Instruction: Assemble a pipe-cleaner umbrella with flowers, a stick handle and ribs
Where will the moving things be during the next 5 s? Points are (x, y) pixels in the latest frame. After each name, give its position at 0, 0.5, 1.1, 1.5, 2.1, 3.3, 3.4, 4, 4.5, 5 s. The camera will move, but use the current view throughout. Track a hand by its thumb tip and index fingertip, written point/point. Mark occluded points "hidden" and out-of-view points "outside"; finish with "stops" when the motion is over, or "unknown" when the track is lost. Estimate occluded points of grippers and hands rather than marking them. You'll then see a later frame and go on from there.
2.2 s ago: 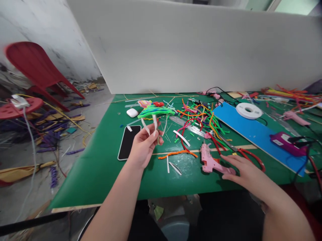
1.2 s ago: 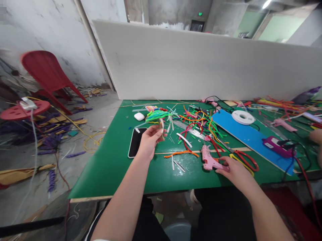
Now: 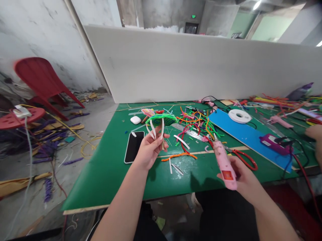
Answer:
green pipe-cleaner umbrella with stick handle: (161, 121) (170, 134) (177, 142) stops
pink hot glue gun: (224, 165) (224, 174) (210, 175) (210, 176) (210, 180) stops
left hand: (164, 137)/(163, 127) (173, 155)/(170, 139) (182, 162)/(177, 146) (183, 162)/(178, 145) (184, 162)/(178, 146) (181, 163)/(178, 146) stops
right hand: (219, 174)/(220, 162) (204, 180)/(202, 171) (205, 173)/(201, 174) (203, 174)/(202, 176) (201, 175)/(202, 180) (198, 173)/(203, 181) stops

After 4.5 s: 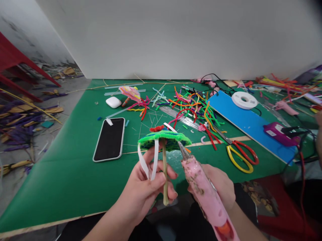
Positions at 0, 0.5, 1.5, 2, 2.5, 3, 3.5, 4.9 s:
green pipe-cleaner umbrella with stick handle: (164, 141) (164, 141) (150, 134) (164, 140) (163, 140) (153, 135) stops
pink hot glue gun: (206, 195) (206, 195) (225, 191) (230, 189) (220, 188) (210, 187) (208, 184) (210, 184)
left hand: (164, 174)/(161, 141) (162, 174)/(162, 144) (149, 162)/(148, 137) (170, 168)/(164, 147) (167, 164)/(162, 144) (153, 162)/(153, 140) (152, 163)/(152, 139) (153, 164)/(155, 142)
right hand: (191, 181)/(194, 184) (190, 180)/(195, 186) (205, 176)/(205, 175) (204, 175)/(201, 175) unknown

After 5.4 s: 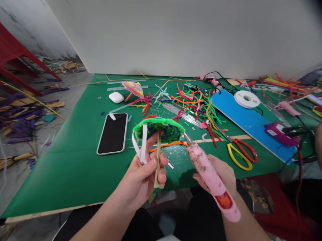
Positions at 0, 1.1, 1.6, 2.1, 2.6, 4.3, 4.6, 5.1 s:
green pipe-cleaner umbrella with stick handle: (159, 131) (135, 119) stops
pink hot glue gun: (210, 177) (207, 152) (202, 149) (205, 154) stops
short white ribbon strip: (171, 164) (171, 164) (171, 164) (161, 157) (151, 151) hidden hidden (150, 144)
left hand: (156, 157)/(159, 134) (137, 147)/(136, 124) (139, 145)/(137, 123) (141, 147)/(140, 125) (140, 148)/(139, 124) (140, 149)/(136, 122) (140, 149)/(137, 123) (140, 148)/(138, 124)
right hand: (199, 166)/(201, 171) (214, 156)/(211, 148) (206, 154)/(204, 146) (164, 154)/(162, 157) (164, 148)/(162, 146) unknown

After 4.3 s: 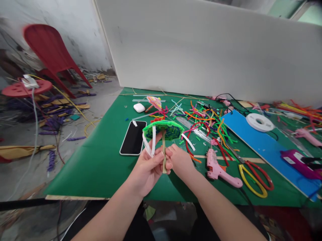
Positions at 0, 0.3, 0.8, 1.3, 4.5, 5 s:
green pipe-cleaner umbrella with stick handle: (164, 131) (163, 131) (163, 130) (171, 134) (150, 124) (168, 132)
short white ribbon strip: hidden hidden (173, 150) (195, 151) hidden (195, 138)
left hand: (165, 152)/(161, 130) (165, 152)/(162, 131) (165, 152)/(163, 133) (174, 158)/(171, 137) (156, 143)/(152, 126) (171, 152)/(168, 136)

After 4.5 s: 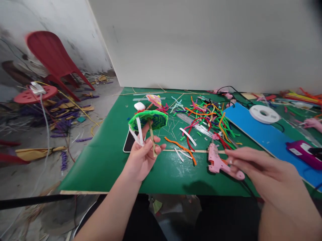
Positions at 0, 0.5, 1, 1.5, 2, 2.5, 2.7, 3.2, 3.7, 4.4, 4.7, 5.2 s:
green pipe-cleaner umbrella with stick handle: (148, 121) (166, 128) (169, 133) (174, 134) (173, 133) (173, 133) (173, 133) (176, 135) (177, 136) (178, 142) (176, 143) (173, 143)
short white ribbon strip: hidden (188, 135) (188, 137) (193, 137) (193, 136) (195, 136) (196, 137) (197, 137) (197, 136) (199, 137) (197, 140) (196, 145)
left hand: (155, 139)/(150, 123) (169, 148)/(167, 132) (181, 156)/(172, 137) (188, 160)/(176, 142) (188, 159)/(172, 136) (188, 158)/(170, 138) (189, 159)/(171, 138) (189, 164)/(176, 143) (190, 164)/(179, 146) (196, 166)/(193, 164) (195, 165)/(191, 160) (192, 164)/(184, 154)

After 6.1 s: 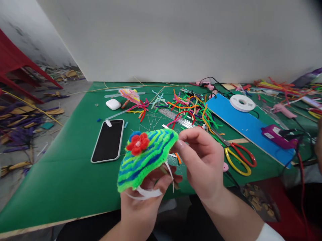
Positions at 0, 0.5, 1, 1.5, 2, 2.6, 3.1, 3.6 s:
green pipe-cleaner umbrella with stick handle: (147, 155) (147, 154) (145, 138) (135, 129) (142, 131) (145, 132) (144, 128) (142, 128)
short white ribbon strip: hidden hidden (169, 139) (163, 129) (158, 136) (154, 144) (171, 135) (163, 137)
left hand: (173, 173)/(166, 165) (171, 173)/(167, 165) (165, 167)/(152, 139) (147, 155)/(141, 134) (153, 154)/(148, 136) (156, 155)/(150, 135) (147, 151)/(149, 139) (148, 154)/(145, 138)
right hand: (176, 142)/(177, 147) (175, 145)/(177, 150) (172, 144)/(172, 147) (202, 134)/(204, 128) (163, 141)/(158, 138) (164, 141)/(160, 143) (179, 138)/(173, 139) (158, 152)/(155, 137)

